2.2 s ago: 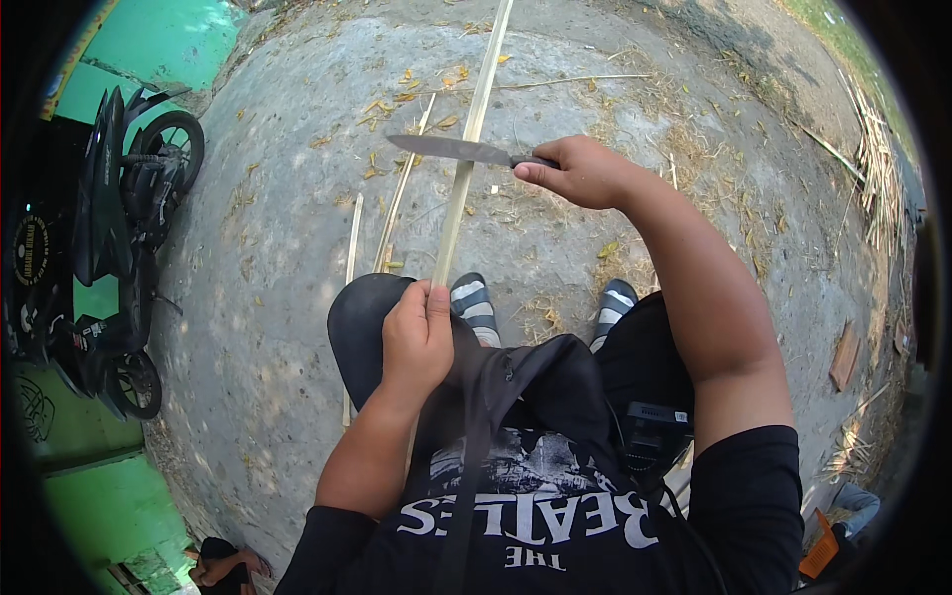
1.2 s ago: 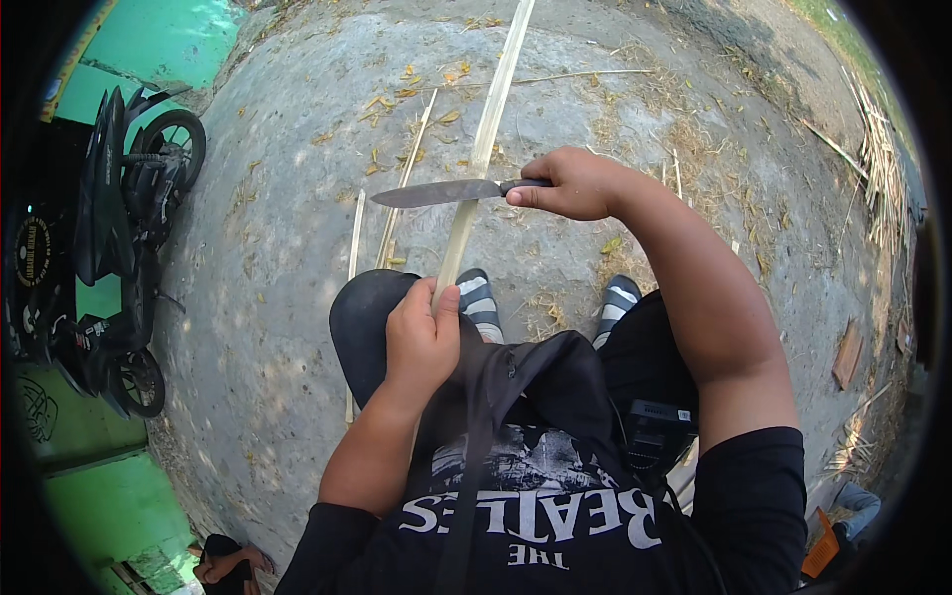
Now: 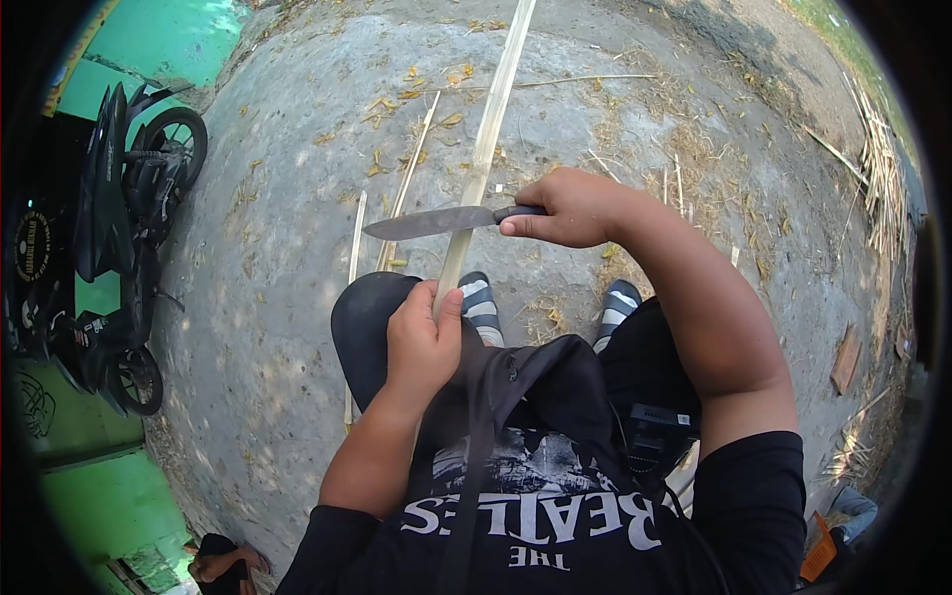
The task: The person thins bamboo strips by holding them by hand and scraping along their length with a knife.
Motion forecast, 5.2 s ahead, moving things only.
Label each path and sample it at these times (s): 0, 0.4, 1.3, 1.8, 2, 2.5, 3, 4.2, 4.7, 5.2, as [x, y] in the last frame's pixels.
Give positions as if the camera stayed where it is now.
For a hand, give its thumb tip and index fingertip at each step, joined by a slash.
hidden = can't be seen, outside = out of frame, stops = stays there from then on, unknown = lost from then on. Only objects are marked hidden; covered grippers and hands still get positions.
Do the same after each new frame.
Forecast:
knife with black handle: [455, 219] [476, 162] [545, 53] [527, 62] [480, 84] [441, 218] [433, 230] [448, 175] [441, 193] [451, 165]
long pale bamboo strip: [463, 235] [467, 224] [457, 234] [457, 261] [455, 248] [444, 246] [442, 254] [446, 251] stops
left hand: [456, 290]/[447, 291] [460, 295]/[448, 294] [434, 367]/[419, 363] [461, 320]/[462, 291] [470, 276]/[470, 281] [480, 279]/[458, 270] [478, 270]/[459, 267] [487, 283]/[461, 267] [488, 288]/[464, 271] [488, 291]/[463, 275]
right hand: [509, 216]/[538, 212] [523, 182]/[548, 189] [505, 152]/[510, 132] [490, 186]/[534, 170] [499, 175]/[528, 171] [494, 241]/[512, 226] [478, 240]/[508, 227] [492, 199]/[522, 192] [490, 208]/[526, 200] [494, 198]/[528, 190]

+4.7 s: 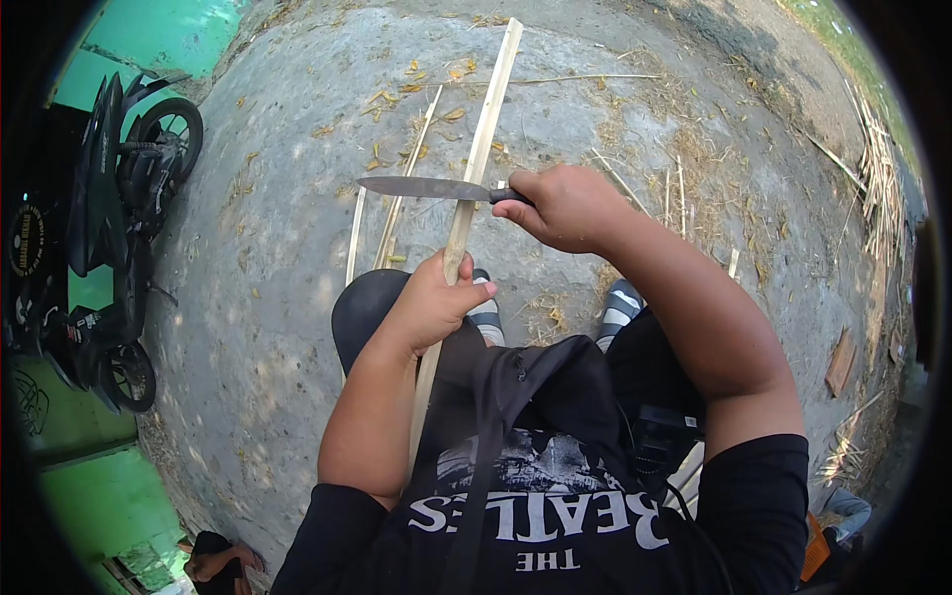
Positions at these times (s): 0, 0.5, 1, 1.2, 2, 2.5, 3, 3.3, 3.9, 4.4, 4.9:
knife with black handle: [448, 189] [458, 161] [476, 152] [451, 188] [499, 124] [475, 143] [506, 100] [527, 98] [618, 49] [662, 46] [655, 46]
long pale bamboo strip: [455, 247] [455, 245] [463, 250] [459, 248] [469, 250] [464, 252] [466, 248] [475, 252] [464, 240] [480, 237] [481, 239]
left hand: [495, 287]/[470, 269] [495, 290]/[469, 274] [499, 292]/[475, 277] [495, 289]/[470, 275] [498, 300]/[477, 277] [495, 307]/[473, 287] [493, 309]/[473, 286] [496, 313]/[478, 291] [451, 273]/[462, 306] [437, 310]/[474, 347] [463, 274]/[491, 310]
right hand: [498, 206]/[534, 198] [503, 196]/[535, 188] [517, 177]/[547, 177] [505, 199]/[537, 192] [535, 156]/[563, 161] [527, 165]/[559, 168] [544, 142]/[574, 154] [557, 129]/[583, 144] [629, 84]/[618, 113] [660, 67]/[631, 97] [633, 76]/[611, 87]

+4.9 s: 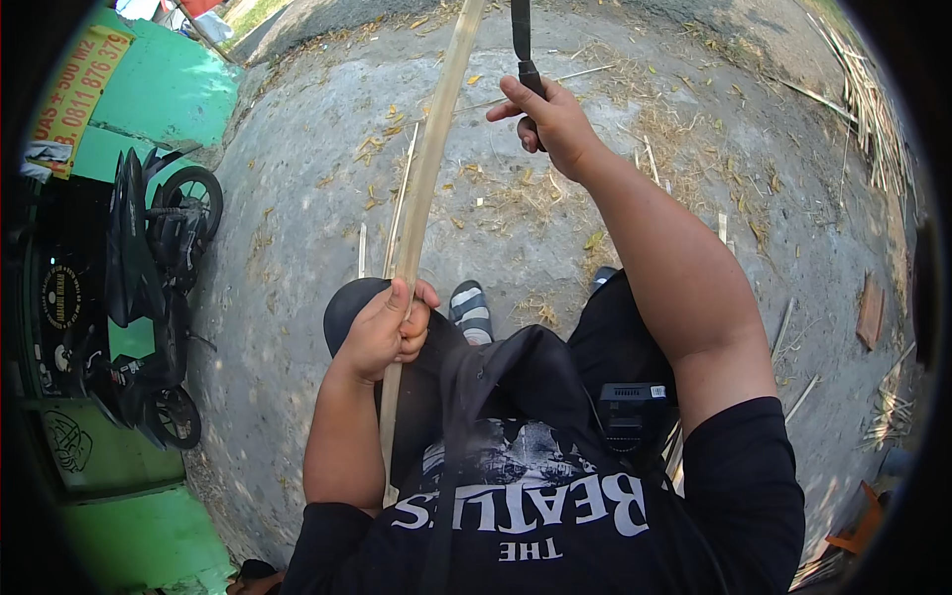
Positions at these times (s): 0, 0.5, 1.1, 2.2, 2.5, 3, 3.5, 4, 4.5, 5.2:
knife with black handle: [522, 45] [530, 59] hidden [528, 113] [516, 102] [525, 55] [550, 39] [410, 158] [403, 195] [424, 184]
long pale bamboo strip: [409, 245] [444, 247] [443, 269] [449, 280] [439, 295] [449, 277] [439, 261] [366, 211] [414, 221] [418, 232]
left hand: [395, 273]/[433, 303] [436, 250]/[464, 284] [525, 365]/[514, 338] [504, 386]/[528, 356] [377, 450]/[355, 433] [406, 475]/[398, 471] [395, 464]/[395, 469] [401, 300]/[381, 300] [442, 281]/[422, 273] [447, 284]/[424, 276]
right hand: [502, 80]/[505, 94] [489, 110]/[515, 114] [489, 118]/[506, 117] [494, 139]/[514, 136] [477, 134]/[502, 129] [488, 119]/[518, 112] [506, 91]/[532, 92] [450, 188]/[466, 179] [440, 218]/[468, 209] [452, 203]/[479, 197]

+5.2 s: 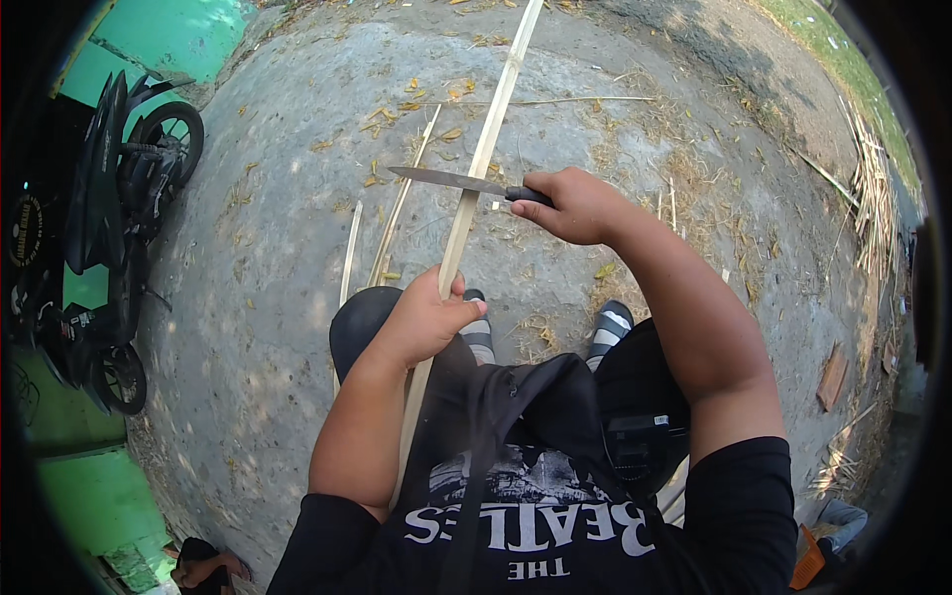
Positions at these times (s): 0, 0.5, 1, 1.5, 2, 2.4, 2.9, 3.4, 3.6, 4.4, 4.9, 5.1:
knife with black handle: [473, 183] [454, 202] [481, 165] [456, 189] [493, 145] [448, 198] [453, 199] [436, 215] [439, 202] [428, 230] [441, 199] [458, 174]
long pale bamboo strip: [458, 238] [458, 246] [459, 243] [459, 244] [458, 237] [448, 236] [449, 237] [438, 244] [439, 240] [436, 250] [434, 241] [440, 241]
left hand: [483, 304]/[457, 290] [484, 311]/[461, 297] [483, 314]/[461, 298] [483, 317]/[460, 300] [443, 257]/[463, 283] [434, 255]/[456, 276] [439, 258]/[453, 284] [431, 258]/[447, 283] stops
right hand: [507, 215]/[529, 211] [503, 225]/[526, 218] [513, 205]/[537, 204] [505, 216]/[533, 209] [526, 185]/[549, 185] [501, 218]/[525, 204] [500, 224]/[521, 210] [491, 232]/[515, 214] [492, 232]/[516, 214] [486, 246]/[510, 223] [495, 227]/[521, 211] [499, 216]/[526, 205]

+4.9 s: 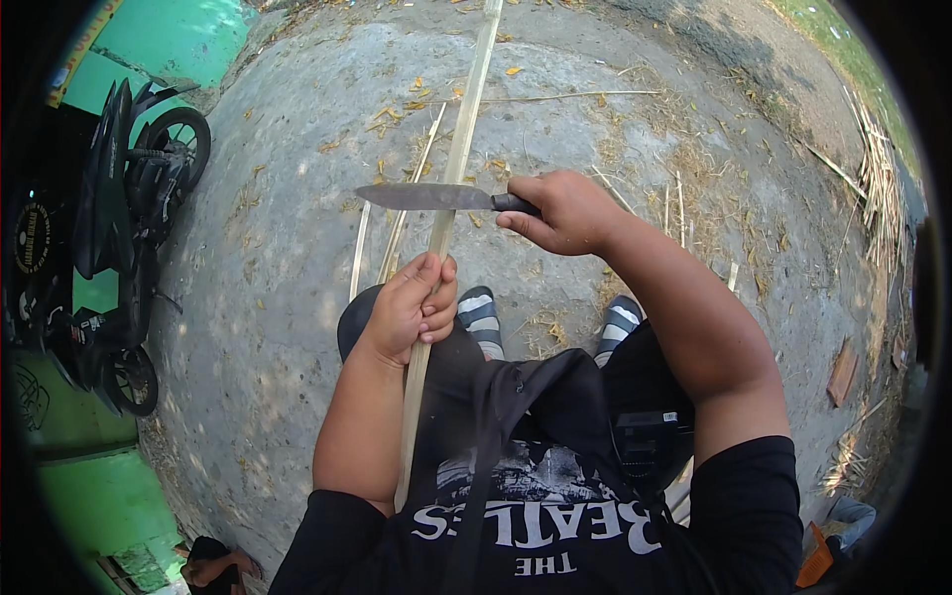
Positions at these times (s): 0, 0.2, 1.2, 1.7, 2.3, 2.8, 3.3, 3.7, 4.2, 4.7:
knife with black handle: [448, 196] [464, 171] [452, 191] [468, 173] [440, 218] [492, 151] [447, 199] [448, 216] [491, 142] [558, 89]
long pale bamboo strip: [440, 238] [447, 238] [450, 237] [453, 240] [449, 245] [456, 242] [452, 244] [451, 244] [454, 244] [458, 218]
left hand: [432, 252]/[447, 277] [435, 254]/[450, 279] [450, 258]/[462, 279] [455, 258]/[466, 281] [451, 258]/[462, 279] [455, 260]/[466, 281] [452, 264]/[462, 285] [455, 264]/[465, 281] [455, 266]/[464, 286] [444, 270]/[459, 289]
right hand: [501, 223]/[528, 207] [506, 212]/[533, 201] [501, 225]/[528, 212] [510, 211]/[536, 202] [493, 239]/[517, 222] [526, 186]/[550, 187] [500, 226]/[523, 213] [501, 230]/[524, 215] [522, 183]/[544, 185] [561, 138]/[574, 154]

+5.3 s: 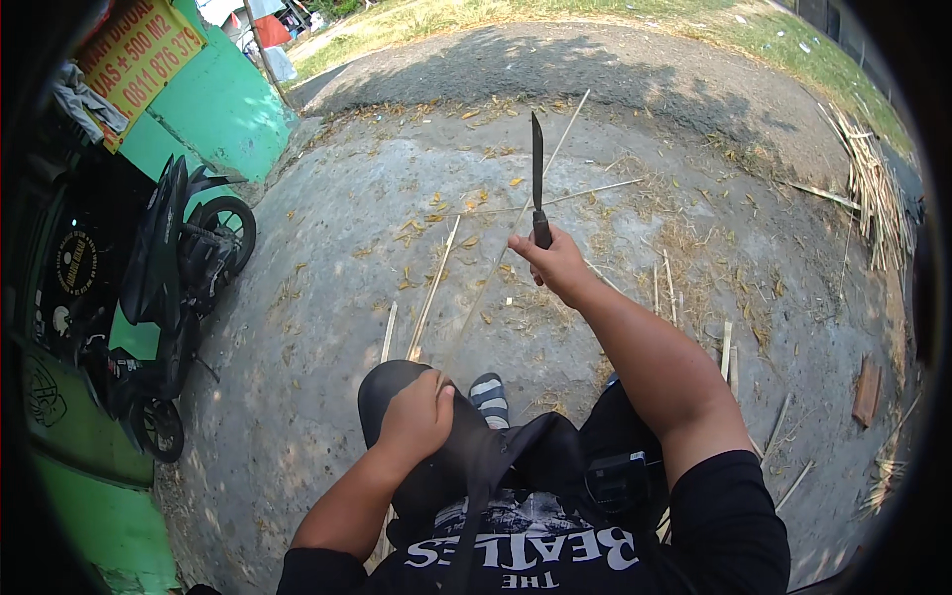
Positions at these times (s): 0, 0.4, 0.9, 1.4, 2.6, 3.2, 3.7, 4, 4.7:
knife with black handle: [537, 186] [535, 189] [525, 188] [431, 318] [432, 350] [436, 336] [451, 296] [440, 314] [450, 321]
long pale bamboo strip: [483, 290] [480, 304] [473, 312] [443, 285] [444, 316] [459, 321] [440, 320] [441, 330] [444, 336]
left hand: [448, 389]/[443, 380] [419, 431]/[398, 402] [388, 484]/[378, 495] [440, 409]/[426, 415] [451, 415]/[431, 410] stops
right hand: [509, 238]/[528, 250] [502, 252]/[526, 259] [500, 247]/[520, 255] [475, 329]/[490, 316] [490, 335]/[492, 327] [491, 330]/[495, 320] [503, 306]/[508, 300] [501, 314]/[502, 310] [501, 321]/[511, 315]

